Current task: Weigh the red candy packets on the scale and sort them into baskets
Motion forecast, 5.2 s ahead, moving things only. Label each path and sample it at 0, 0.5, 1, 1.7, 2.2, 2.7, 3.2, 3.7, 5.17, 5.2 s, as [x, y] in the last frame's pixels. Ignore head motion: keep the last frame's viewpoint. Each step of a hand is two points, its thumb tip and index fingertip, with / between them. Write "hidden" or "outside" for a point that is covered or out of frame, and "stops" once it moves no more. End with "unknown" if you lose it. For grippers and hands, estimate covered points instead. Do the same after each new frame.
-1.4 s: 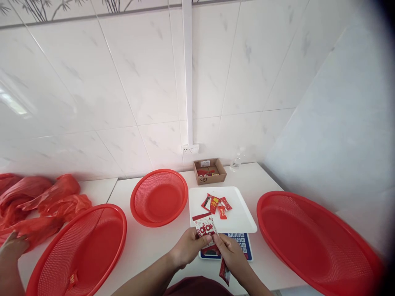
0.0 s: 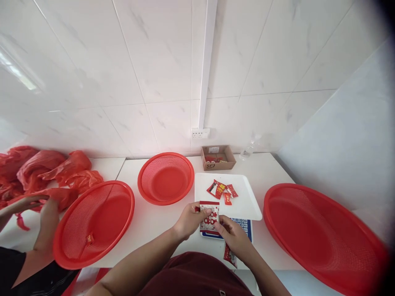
white packet with red characters: [209, 217] [214, 222] [214, 221] [216, 224] [209, 211] [209, 215] [208, 218] [209, 222] [188, 213] [188, 213]
red packet with cartoon figure: [230, 255] [231, 251] [232, 251] [231, 248] [231, 257] [232, 257] [231, 260] [238, 257] [209, 199] [209, 199]
small dark red packet: hidden hidden hidden hidden hidden [200, 236] [198, 235] [197, 233] [180, 228] [179, 229]
narrow red and white candy: [232, 191] [232, 191] [232, 191] [232, 191] [232, 191] [232, 191] [232, 191] [232, 191] [241, 195] [242, 196]
left hand: [215, 210]/[215, 210] [221, 220]/[219, 224] [221, 220]/[220, 221] [220, 222]/[218, 230] [216, 212]/[216, 220] [217, 218]/[218, 225] [218, 220]/[217, 226] [212, 212]/[213, 218] [185, 205]/[185, 213] [184, 206]/[185, 213]
right hand: [214, 220]/[215, 229] [217, 218]/[223, 230] [218, 219]/[226, 230] [220, 216]/[228, 227] [215, 221]/[217, 233] [214, 222]/[217, 235] [213, 224]/[212, 234] [214, 226]/[219, 237] [238, 191]/[236, 192] [239, 192]/[237, 194]

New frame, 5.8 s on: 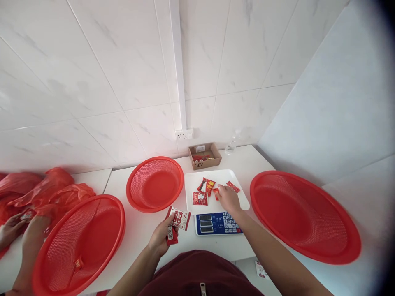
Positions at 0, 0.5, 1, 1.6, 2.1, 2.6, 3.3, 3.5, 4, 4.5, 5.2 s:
white packet with red characters: [179, 219] [179, 220] [180, 220] [179, 221] [200, 215] [217, 204] [218, 209] [209, 204] [203, 202] stops
red packet with cartoon figure: [200, 198] [200, 198] [198, 198] [214, 198] [229, 196] stops
small dark red packet: [172, 235] [172, 237] [173, 237] [172, 237] [189, 231] [188, 226] [179, 223] [179, 224] [175, 228] [189, 235] [183, 247]
small orange-red candy: [217, 194] [221, 193] [216, 190] [216, 190] [216, 190] [216, 190] [216, 190] [216, 190] [214, 191] [196, 222] [190, 229]
left hand: [174, 212]/[176, 218] [174, 214]/[176, 221] [175, 213]/[178, 220] [176, 213]/[178, 221] [199, 208]/[198, 213] [190, 222]/[186, 211] [183, 218]/[182, 213] [184, 218]/[183, 214] [180, 220]/[179, 218] [198, 221]/[196, 225] [193, 224]/[194, 236]
right hand: [218, 192]/[218, 186] [219, 193]/[220, 198] [202, 199]/[198, 190] [215, 199]/[211, 190] [203, 214]/[201, 218] [219, 204]/[218, 205] [220, 207]/[219, 211] [217, 202]/[214, 200] [216, 192]/[213, 189] [198, 216]/[195, 214] [192, 226]/[196, 245]

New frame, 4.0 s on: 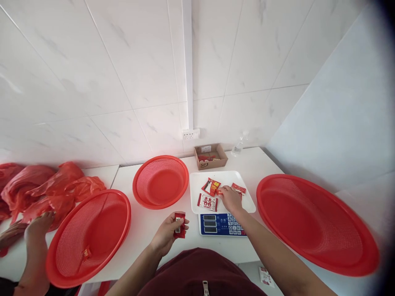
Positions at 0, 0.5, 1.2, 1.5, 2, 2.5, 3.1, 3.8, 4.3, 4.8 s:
red packet with cartoon figure: [234, 197] [234, 197] [234, 197] [234, 197] [234, 197] [234, 197] [223, 200] [219, 197] hidden hidden
small dark red packet: [180, 225] [193, 233] [186, 244] [174, 246] [179, 248] [192, 229] [189, 229] [194, 231] stops
small orange-red candy: [219, 192] [200, 221] [196, 226] [186, 229] [192, 236] [201, 215] [191, 211] [197, 213] stops
left hand: [184, 218]/[183, 216] [203, 219]/[200, 223] [197, 222]/[198, 234] [186, 225]/[186, 237] [193, 227]/[193, 246] [199, 208]/[198, 219] [191, 207]/[192, 215] [196, 208]/[197, 216] stops
right hand: [221, 193]/[218, 189] [203, 215]/[199, 213] [196, 224]/[200, 243] [184, 227]/[187, 246] [190, 232]/[191, 254] [217, 210]/[216, 225] [228, 194]/[224, 188] [219, 197]/[218, 188] [205, 202]/[205, 189] [203, 194]/[203, 185]

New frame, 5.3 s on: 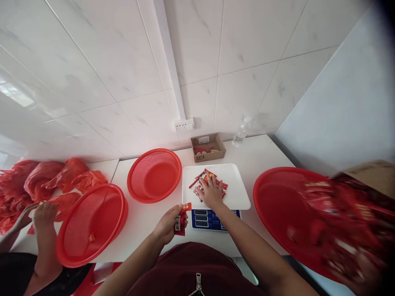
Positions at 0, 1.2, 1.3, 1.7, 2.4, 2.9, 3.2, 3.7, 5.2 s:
white packet with red characters: [199, 192] [199, 192] [199, 192] [199, 192] [199, 192] [198, 182] [201, 175] [170, 181] [143, 219]
red packet with cartoon figure: hidden [216, 193] [216, 193] [216, 193] [216, 193] [216, 193] [216, 193] [216, 193] [183, 186]
small dark red packet: [180, 224] [186, 231] [185, 232] [182, 213] [142, 192] stops
small orange-red candy: [186, 207] [221, 179] stops
red and yellow packet: [209, 176] [209, 176] [209, 176] [209, 176] [209, 176] [193, 177] [183, 178] [164, 179] [161, 180]
small round red basket: [154, 175] [154, 175] [154, 175] [154, 175] [154, 175] [155, 182] [152, 182] [146, 185] [146, 185]
left hand: [184, 203]/[184, 211] [195, 223]/[192, 200] [194, 226]/[192, 200] [179, 214]/[178, 204] [155, 213]/[157, 202] [154, 219]/[156, 207] [154, 219]/[156, 207] [156, 219]/[157, 207] [151, 213]/[154, 213]
right hand: [197, 188]/[200, 178] [189, 213]/[186, 210] [186, 217]/[185, 219] [188, 203]/[191, 207] [194, 187]/[201, 173] [198, 178]/[202, 173] [201, 171]/[208, 168] [176, 174]/[179, 174] [182, 189]/[186, 182]

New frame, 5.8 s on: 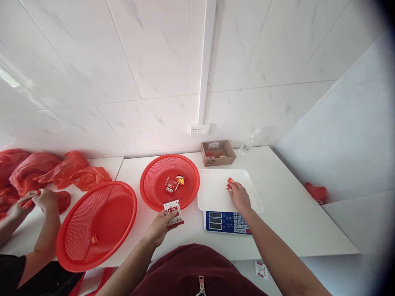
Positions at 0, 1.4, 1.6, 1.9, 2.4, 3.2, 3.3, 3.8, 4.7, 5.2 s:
white packet with red characters: [173, 214] [173, 213] [175, 214] [184, 220] [189, 224] hidden hidden hidden hidden hidden
small orange-red candy: [231, 182] [216, 184] [201, 187] [169, 194] stops
narrow red and white candy: [230, 187] hidden hidden [176, 199] [176, 199] hidden hidden hidden hidden hidden
small round red basket: [170, 183] [170, 183] [170, 183] [170, 183] [170, 183] [168, 182] [168, 182] [166, 176] [178, 175] [178, 175]
left hand: [178, 210]/[177, 211] [179, 211]/[177, 211] [180, 214]/[179, 210] [188, 222]/[188, 220] [193, 224]/[190, 226] [179, 207]/[180, 197] [178, 209]/[182, 202] [174, 197]/[178, 191] [232, 213]/[228, 201] [226, 215]/[225, 203]
right hand: [231, 190]/[229, 184] [216, 185]/[212, 183] [197, 184]/[195, 179] [184, 213]/[188, 216] [193, 215]/[196, 221] [212, 232]/[211, 231] [212, 235]/[211, 234] [239, 234]/[235, 230] [314, 227]/[302, 222] [302, 225]/[302, 218]

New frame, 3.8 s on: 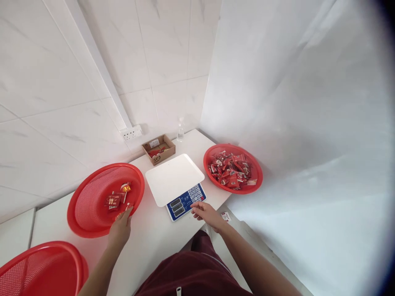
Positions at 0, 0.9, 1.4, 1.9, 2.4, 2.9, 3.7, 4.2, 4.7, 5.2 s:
small round red basket: [106, 200] [119, 191] stops
small bright red candy packet: hidden hidden hidden [235, 171] [196, 201] [180, 174] stops
red patterned candy packet: hidden hidden hidden [234, 164] [192, 191] [176, 199] [176, 202] [178, 202] [177, 204] [176, 198]
dark red and white candy packet: hidden hidden hidden hidden hidden hidden hidden hidden [234, 160] [185, 188]
left hand: [129, 216]/[132, 207] [183, 195]/[178, 187] [180, 200]/[177, 191] [179, 202]/[176, 194] [197, 186]/[194, 186] [181, 193]/[179, 197] [182, 196]/[179, 200] [184, 195]/[182, 198] [182, 197]/[181, 200] [180, 194]/[180, 193]
right hand: [192, 208]/[191, 207] [232, 172]/[227, 173] [227, 175]/[226, 170] [236, 164]/[236, 165] [199, 191]/[198, 190] [207, 171]/[205, 161] [233, 166]/[232, 165] [235, 164]/[235, 163] [228, 160]/[230, 156] [182, 189]/[180, 181]

